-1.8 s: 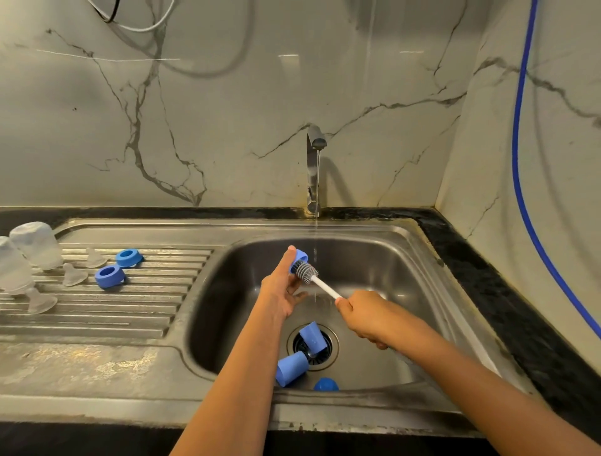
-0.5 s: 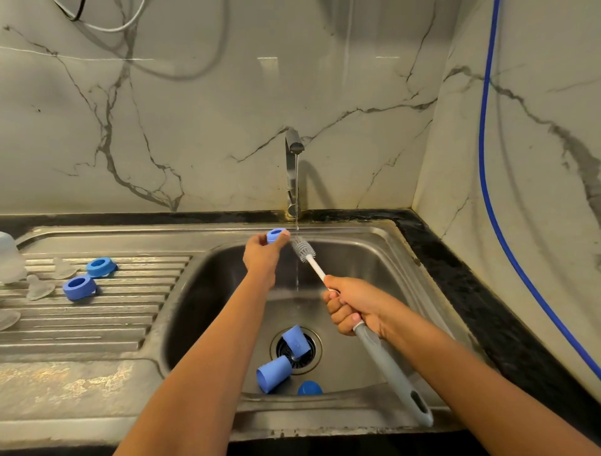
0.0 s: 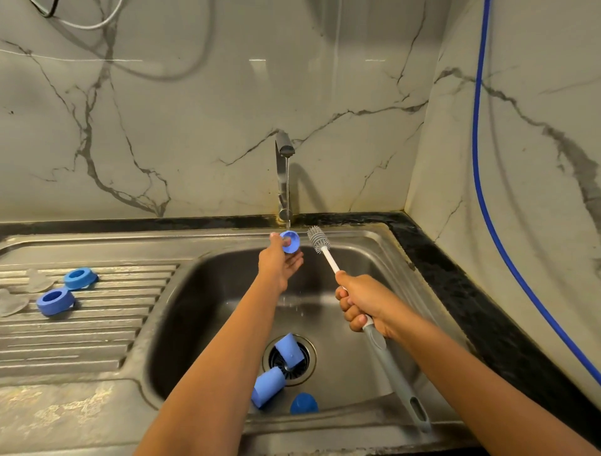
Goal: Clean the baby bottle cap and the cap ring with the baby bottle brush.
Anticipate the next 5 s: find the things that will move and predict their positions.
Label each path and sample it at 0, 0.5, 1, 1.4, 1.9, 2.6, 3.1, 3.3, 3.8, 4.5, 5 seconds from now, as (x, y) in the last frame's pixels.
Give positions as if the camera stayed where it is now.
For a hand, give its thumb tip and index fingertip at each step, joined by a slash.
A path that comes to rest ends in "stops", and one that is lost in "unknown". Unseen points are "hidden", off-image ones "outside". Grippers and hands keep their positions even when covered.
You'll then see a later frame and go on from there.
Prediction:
periwinkle blue cap ring: (290, 242) (290, 258) (286, 248) (286, 263) (285, 253) (292, 240) (285, 244) (285, 248) (290, 246) (292, 230) (265, 288)
left hand: (277, 234)/(293, 243) (279, 250)/(295, 257) (282, 241)/(292, 245) (277, 255)/(290, 260) (279, 248)/(294, 252) (293, 228)/(294, 231) (280, 240)/(289, 245) (276, 245)/(289, 253) (283, 244)/(295, 251) (294, 219)/(290, 223) (278, 278)/(262, 258)
right hand: (338, 271)/(342, 292) (340, 268)/(343, 292) (341, 270)/(343, 292) (339, 274)/(342, 297) (338, 275)/(342, 297) (339, 275)/(343, 297) (340, 274)/(344, 297) (341, 273)/(343, 297) (341, 273)/(343, 298) (340, 276)/(343, 299) (325, 275)/(331, 299)

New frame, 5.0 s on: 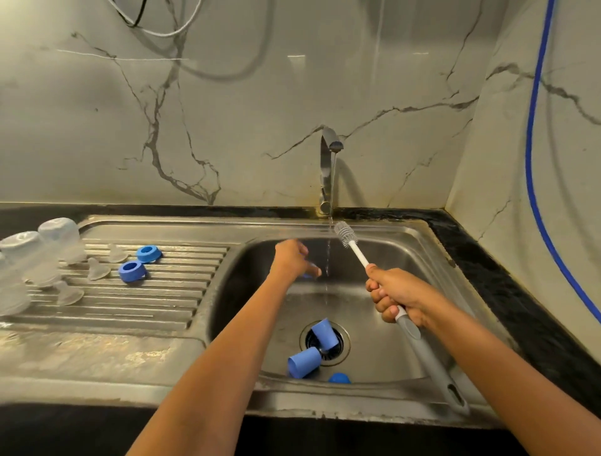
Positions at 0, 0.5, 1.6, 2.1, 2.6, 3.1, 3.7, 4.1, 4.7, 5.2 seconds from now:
grey and white bottle brush: (400, 314) (337, 310) (334, 310) (393, 317) (396, 316) (397, 315) (404, 308) (408, 292) stops
periwinkle blue cap ring: (306, 274) (231, 246) (112, 291) stops
bright blue domed bottle cap: (339, 379) (339, 379) (339, 379) (339, 379) (339, 379) (335, 249) (332, 233) (341, 243) (324, 233) (335, 255)
left hand: (319, 265)/(304, 246) (244, 248)/(226, 231) (205, 247)/(186, 229) (316, 290)/(313, 277) (323, 383)/(351, 378) (341, 246)/(330, 237) (337, 227)/(322, 227) (351, 250)/(337, 228) (335, 236)/(319, 222) (334, 244)/(323, 242)
right hand: (367, 264)/(373, 286) (307, 269)/(313, 287) (308, 269)/(311, 286) (370, 285)/(376, 296) (374, 284)/(379, 293) (374, 277)/(379, 289) (382, 262)/(381, 282) (383, 264)/(391, 289) (379, 263)/(391, 290) (376, 265)/(388, 292)

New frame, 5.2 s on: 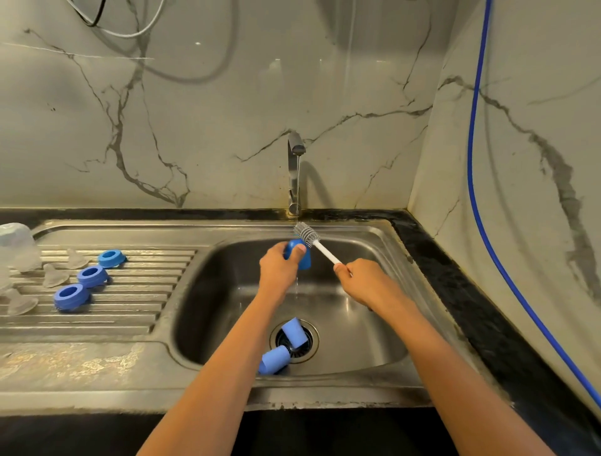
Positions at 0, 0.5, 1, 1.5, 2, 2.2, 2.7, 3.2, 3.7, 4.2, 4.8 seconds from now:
grey and white bottle brush: (364, 285) (358, 291) (357, 294) (352, 292) (353, 288) (355, 288) (352, 290) (357, 287) stops
bright blue domed bottle cap: (300, 254) (291, 264) (286, 265) (287, 263) (286, 257) (287, 257) (296, 259) (294, 259) (300, 256) (299, 257) (295, 254)
left hand: (300, 244)/(290, 242) (279, 250)/(290, 253) (274, 255)/(288, 261) (274, 245)/(295, 257) (286, 243)/(298, 253) (290, 244)/(291, 253) (286, 248)/(300, 253) (296, 241)/(305, 253) (292, 242)/(302, 250) stops
right hand: (337, 262)/(348, 287) (328, 271)/(343, 295) (328, 275)/(341, 300) (324, 273)/(338, 297) (327, 270)/(340, 295) (330, 270)/(343, 295) (327, 269)/(339, 295) (331, 266)/(342, 292) stops

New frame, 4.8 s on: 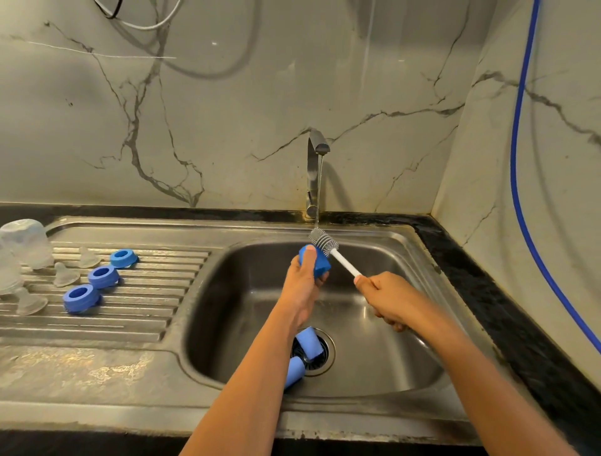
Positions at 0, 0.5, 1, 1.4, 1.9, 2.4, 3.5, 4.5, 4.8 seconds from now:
grey and white bottle brush: (386, 298) (391, 298) (393, 298) (402, 290) (407, 288) (408, 290) (414, 307) (413, 317) (416, 329)
bright blue domed bottle cap: (316, 260) (316, 258) (311, 259) (318, 250) (312, 228) (314, 238) (314, 274) (319, 273) (323, 278)
left hand: (314, 250)/(319, 255) (302, 247)/(314, 252) (297, 254)/(316, 264) (321, 244)/(320, 256) (307, 226)/(319, 232) (305, 231)/(324, 244) (310, 266)/(314, 277) (312, 266)/(319, 276) (317, 269)/(322, 279)
right hand: (356, 274)/(367, 303) (362, 275)/(377, 303) (363, 276)/(378, 302) (380, 260)/(385, 281) (384, 257)/(391, 276) (384, 260)/(391, 280) (364, 285)/(379, 309) (367, 287)/(381, 313) (365, 296)/(378, 316)

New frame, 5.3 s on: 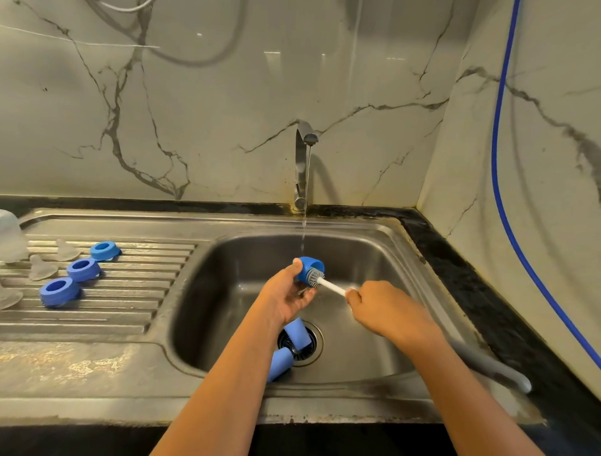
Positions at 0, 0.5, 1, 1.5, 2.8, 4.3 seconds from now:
right hand: (352, 285)/(365, 310) (348, 286)/(364, 310) (349, 291)/(359, 308) (343, 291)/(359, 313) (355, 288)/(371, 318) (351, 292)/(368, 322)

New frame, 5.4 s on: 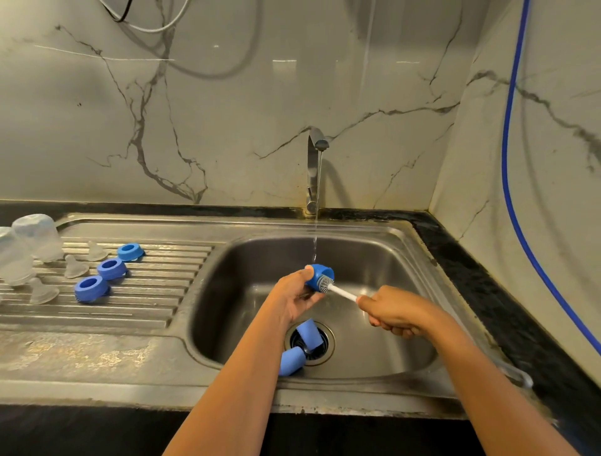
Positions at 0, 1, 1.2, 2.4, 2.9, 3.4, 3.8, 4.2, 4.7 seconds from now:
grey and white bottle brush: (408, 322) (429, 314) (431, 316) (432, 318) (433, 320) (419, 318) (373, 300) (334, 279) (348, 279)
bright blue domed bottle cap: (319, 277) (316, 229) (318, 226) (319, 237) (324, 223) (304, 204) (260, 237) (182, 235) hidden
left hand: (314, 269)/(316, 276) (323, 230)/(312, 216) (323, 225)/(315, 208) (315, 226)/(329, 243) (320, 211)/(321, 227) (310, 207)/(299, 188) (267, 236)/(252, 223) (189, 236)/(174, 222) (199, 229)/(178, 213)
right hand: (360, 295)/(375, 321) (389, 283)/(399, 310) (389, 284)/(401, 308) (390, 292)/(404, 313) (390, 293)/(406, 315) (378, 290)/(392, 311) (336, 278)/(348, 300) (302, 263)/(312, 284) (316, 264)/(325, 285)

